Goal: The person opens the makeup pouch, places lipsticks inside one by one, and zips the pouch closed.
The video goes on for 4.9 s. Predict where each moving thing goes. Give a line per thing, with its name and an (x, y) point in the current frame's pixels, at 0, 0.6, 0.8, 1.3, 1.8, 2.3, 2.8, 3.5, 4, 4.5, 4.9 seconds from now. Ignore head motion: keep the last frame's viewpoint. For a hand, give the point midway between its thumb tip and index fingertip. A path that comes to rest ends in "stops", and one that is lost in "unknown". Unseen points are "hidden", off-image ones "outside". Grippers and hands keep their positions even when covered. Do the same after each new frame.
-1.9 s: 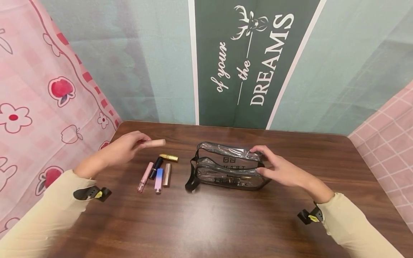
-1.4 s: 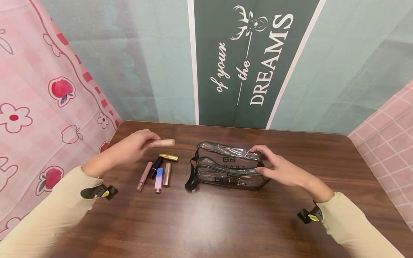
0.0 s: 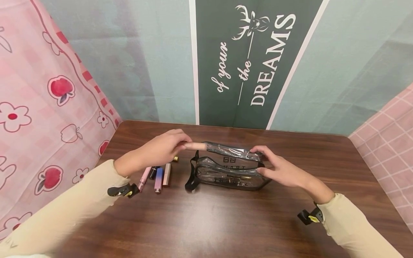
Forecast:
beige lipstick tube: (194, 146) (215, 149) (222, 151) (227, 157) (227, 157) (226, 157) hidden hidden hidden hidden hidden
left hand: (192, 147) (213, 149) (220, 151) (225, 157) (225, 157) (224, 157) (225, 157) (225, 156) (224, 155) (212, 155) (196, 156)

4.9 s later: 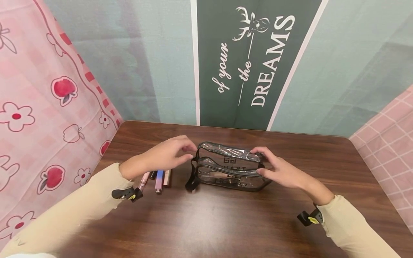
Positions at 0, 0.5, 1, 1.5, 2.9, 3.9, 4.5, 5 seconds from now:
pink lip gloss tube: (143, 181) (143, 181) (143, 181) (148, 174) (145, 168) (144, 165) (144, 165) (142, 161)
left hand: (197, 155) (180, 159) (157, 168) (147, 175) (144, 172) (143, 170) (143, 170) (141, 165)

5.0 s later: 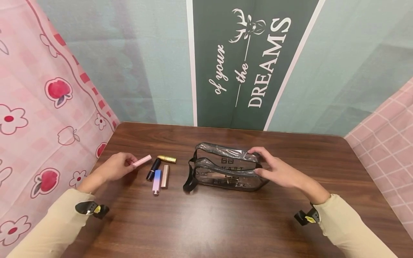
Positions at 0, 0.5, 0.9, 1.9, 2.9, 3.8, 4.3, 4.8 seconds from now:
pink lip gloss tube: (139, 163) (140, 159) (142, 156) (157, 149) (182, 148) (222, 156) stops
left hand: (137, 168) (138, 162) (140, 160) (154, 151) (179, 150) (221, 156) stops

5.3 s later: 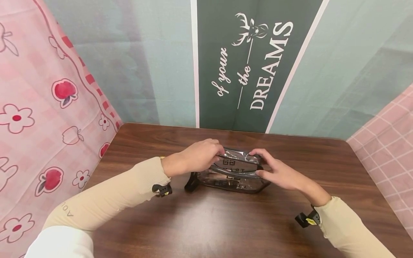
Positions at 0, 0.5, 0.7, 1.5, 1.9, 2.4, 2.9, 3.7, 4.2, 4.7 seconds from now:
left hand: (225, 158) (223, 157) (218, 155) (190, 149) (173, 153) (159, 162) (158, 171) (157, 172) stops

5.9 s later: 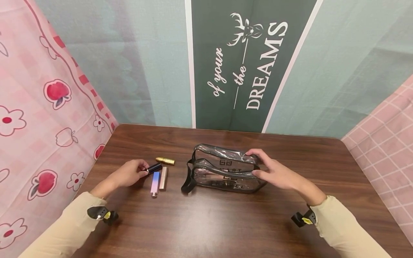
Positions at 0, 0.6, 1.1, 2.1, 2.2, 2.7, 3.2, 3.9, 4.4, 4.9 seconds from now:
black lipstick tube: (151, 169) (149, 161) (149, 151) (164, 140) (165, 140) (172, 139) (186, 145) (216, 150) (231, 153) (234, 158)
left hand: (150, 173) (147, 163) (147, 153) (162, 142) (164, 142) (170, 141) (184, 146) (215, 151) (231, 155) (234, 157)

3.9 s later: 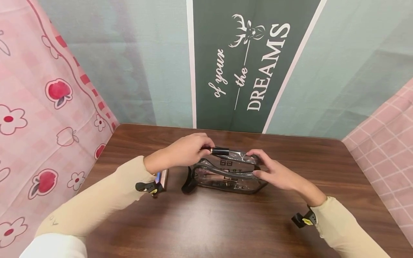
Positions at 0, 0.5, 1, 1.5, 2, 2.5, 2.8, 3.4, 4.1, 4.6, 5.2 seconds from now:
black lipstick tube: (217, 150) (233, 154) (235, 159) (235, 159) hidden hidden hidden hidden hidden hidden hidden
left hand: (216, 152) (233, 156) (235, 158) (235, 159) (235, 161) (232, 161) (221, 158) (193, 157) (166, 170) (159, 183) (161, 185)

